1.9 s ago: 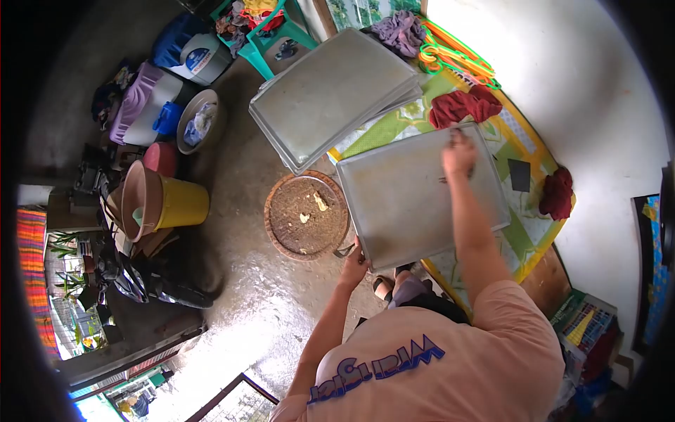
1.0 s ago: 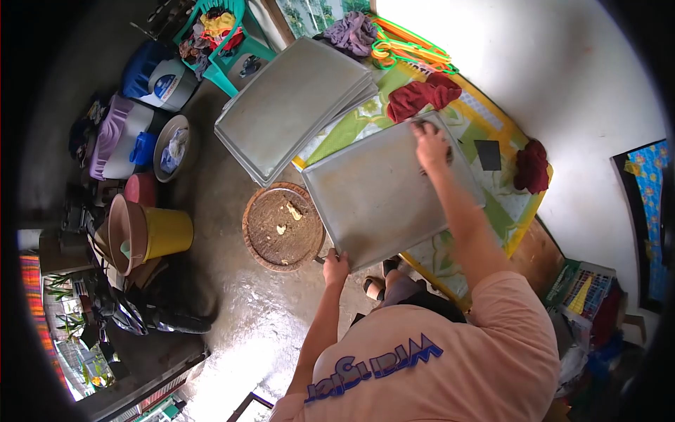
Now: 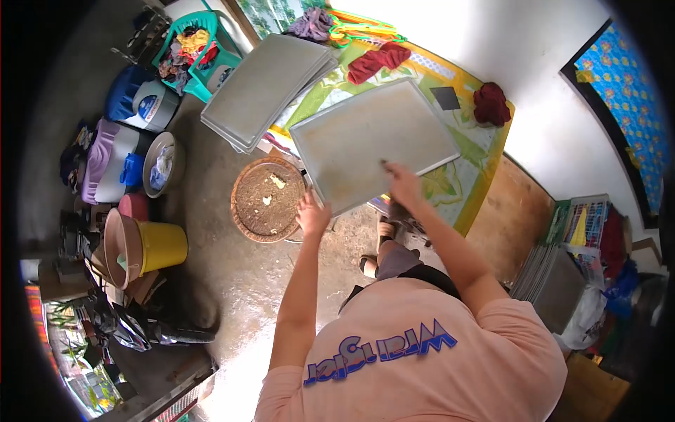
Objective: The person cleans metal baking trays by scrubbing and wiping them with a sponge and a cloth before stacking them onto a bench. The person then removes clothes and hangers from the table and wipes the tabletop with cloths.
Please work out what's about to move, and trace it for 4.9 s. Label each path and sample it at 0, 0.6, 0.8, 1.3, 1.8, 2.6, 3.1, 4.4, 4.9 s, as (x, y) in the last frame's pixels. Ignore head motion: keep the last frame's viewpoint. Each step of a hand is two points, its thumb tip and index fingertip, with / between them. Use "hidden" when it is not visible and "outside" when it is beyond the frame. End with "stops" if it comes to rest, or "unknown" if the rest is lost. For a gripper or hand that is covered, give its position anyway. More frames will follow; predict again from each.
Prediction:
metal baking tray: (373, 146) (382, 133) (384, 103) (348, 84) (336, 77) (338, 77) (341, 76) (346, 72) (343, 70)
brown wiping cloth: (397, 200) (480, 152) (490, 128) (386, 53) (343, 156) (307, 129) (379, 34) (408, 89) (290, 172)
left hand: (328, 200)/(307, 189) (352, 193)/(360, 175) (318, 137)/(323, 134) (296, 67)/(287, 87) (288, 66)/(281, 70) (279, 46)/(286, 64) (299, 69)/(282, 80) (288, 62)/(274, 72) (288, 60)/(274, 72)
right hand: (392, 173)/(386, 163) (483, 144)/(483, 127) (497, 122)/(507, 112) (386, 42)/(408, 28) (326, 172)/(310, 166) (309, 147)/(290, 133) (380, 47)/(373, 31) (418, 83)/(422, 76) (297, 178)/(284, 179)

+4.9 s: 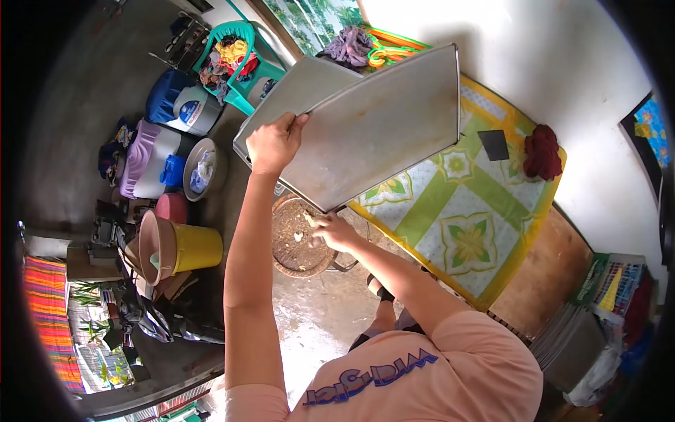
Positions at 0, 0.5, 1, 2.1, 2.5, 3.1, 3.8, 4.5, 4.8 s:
metal baking tray: (372, 129) (370, 129) (370, 137) (369, 143) (369, 142) (361, 128) (378, 131) (366, 135) (370, 132)
brown wiping cloth: (319, 222) (351, 122) (300, 166) (333, 130) (452, 88) (386, 175) (439, 155) (415, 88) (429, 154)
left hand: (306, 117)/(292, 129) (307, 119)/(297, 128) (307, 124)/(302, 123) (306, 128)/(303, 138) (315, 139)/(297, 134) (303, 127)/(289, 134) (308, 123)/(297, 129) (302, 130)/(289, 141) (299, 132)/(287, 145)
right hand: (326, 228)/(312, 229) (349, 149)/(347, 128) (293, 182)/(279, 166) (334, 151)/(311, 139) (460, 84)/(466, 63) (404, 161)/(409, 161) (454, 138)/(446, 131) (419, 73)/(436, 58) (440, 141)/(448, 138)

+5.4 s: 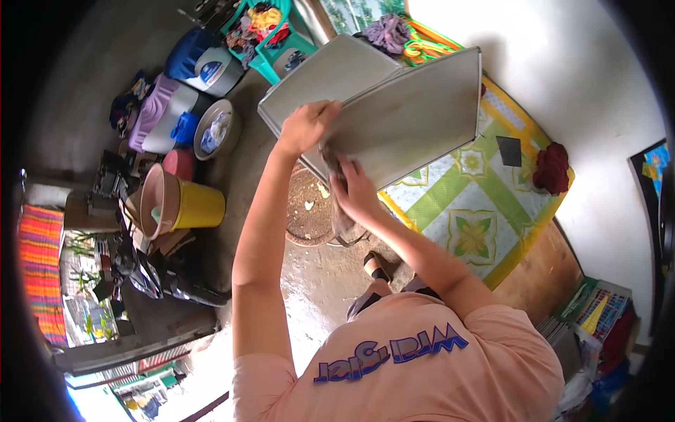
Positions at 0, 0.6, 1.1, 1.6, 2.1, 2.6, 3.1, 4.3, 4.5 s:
metal baking tray: (401, 122) (397, 130) (416, 135) (420, 146) (431, 91) (420, 123) (417, 130) (329, 89) (326, 94)
brown wiping cloth: (337, 190) (374, 224) (370, 112) (492, 120) (420, 168) (357, 199) (392, 214) (428, 201) (429, 201)
left hand: (338, 105)/(332, 114) (343, 110)/(340, 111) (364, 133)/(343, 137) (365, 163)/(337, 172) (358, 138)/(330, 159) (382, 141)/(358, 144) (377, 145)/(363, 143) (314, 139)/(309, 130) (344, 134)/(323, 115)
right hand: (333, 177)/(338, 157) (366, 223)/(359, 212) (384, 138)/(371, 113) (509, 112)/(517, 100) (433, 157)/(422, 155) (356, 232)/(348, 211) (387, 217)/(374, 204) (421, 198)/(420, 186) (422, 197)/(424, 185)

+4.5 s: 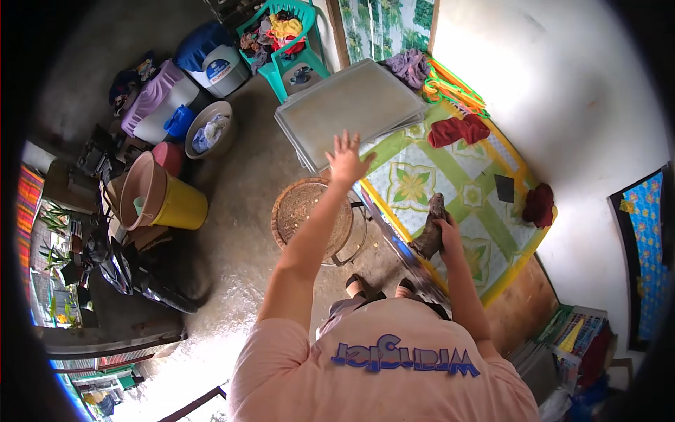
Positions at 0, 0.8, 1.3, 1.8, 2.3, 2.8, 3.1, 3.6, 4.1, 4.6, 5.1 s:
metal baking tray: (350, 112) (350, 112) (350, 112) (351, 110) (342, 115) (338, 128) (330, 104) (332, 82) (327, 82) (344, 198) (374, 297)
stack of metal baking trays: (350, 118) (350, 118) (350, 118) (352, 99) (340, 100) (336, 113) (328, 87) (329, 64) (328, 65) (345, 191) (376, 305)
brown wiping cloth: (430, 228) (469, 191) (355, 197) (423, 171) stops
left hand: (374, 155)/(356, 133) (323, 223)/(317, 218) (298, 175)/(288, 173) (296, 135)/(297, 137) (291, 132)/(291, 135) (277, 141)/(278, 150) (267, 120)/(270, 130) (246, 110)/(245, 111) (240, 110)/(250, 117) (254, 226)/(263, 239) (276, 302)/(286, 303)
right hand: (436, 221)/(436, 211) (462, 186)/(478, 184) (356, 193)/(345, 189) (415, 101)/(425, 92) (394, 101)/(410, 101) (391, 114)/(403, 121) (394, 103)/(402, 108) (396, 88)/(401, 83) (392, 95)/(400, 89) (411, 200)/(421, 197) (443, 302)/(455, 293)

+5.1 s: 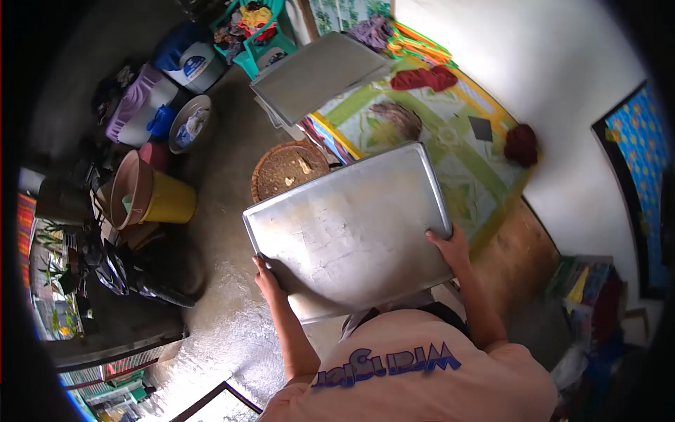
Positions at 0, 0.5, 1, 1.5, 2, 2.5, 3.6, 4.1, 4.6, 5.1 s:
metal baking tray: (350, 232) (439, 289) (534, 323) (550, 346) (554, 346) (554, 345) (560, 361) hidden hidden hidden
stack of metal baking trays: (350, 234) (438, 290) (533, 324) (548, 347) (553, 347) (553, 346) (558, 362) hidden hidden hidden
left hand: (255, 257)/(267, 261) (315, 288)/(323, 291) (469, 310)/(459, 316) (536, 318)/(521, 325) (544, 322)/(533, 320) (538, 323)/(525, 316) (448, 349)/(437, 336) (322, 344)/(326, 330) (290, 263)/(299, 258) (287, 145)/(285, 146)
right hand: (428, 233)/(440, 227) (491, 293)/(497, 284) (546, 329)/(548, 325) (551, 365)/(548, 367) (551, 366)/(551, 368) (558, 361)/(556, 366) (528, 319)/(526, 319) (427, 297)/(431, 293) (353, 192)/(357, 188) (364, 121)/(367, 111)

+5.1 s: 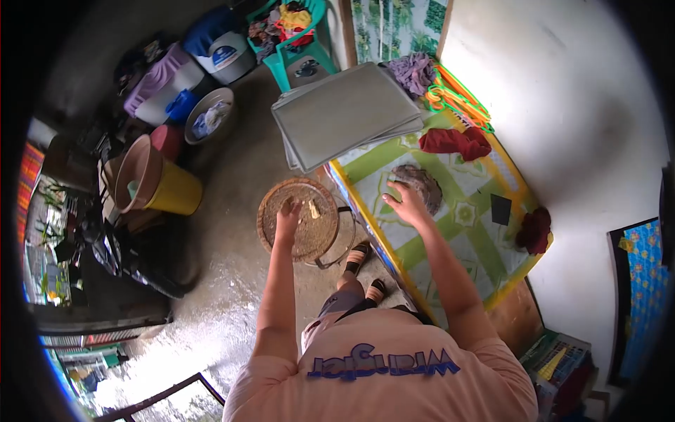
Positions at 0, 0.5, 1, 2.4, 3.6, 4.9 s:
stack of metal baking trays: (346, 114) (345, 113) (341, 114) (334, 152) (332, 190) (351, 198)
purple garment: (411, 73) (411, 73) (411, 73) (411, 73) (386, 95) (415, 71)
left hand: (299, 201)/(296, 197) (298, 135)/(287, 132) (292, 125)/(294, 127) (263, 177)/(277, 179) (268, 208)/(269, 204) (268, 208)/(272, 208)
right hand: (384, 197)/(389, 183) (406, 111)/(422, 107) (401, 108)/(419, 113) (374, 116)/(387, 106) (385, 106)/(390, 110) (414, 183)/(424, 193)

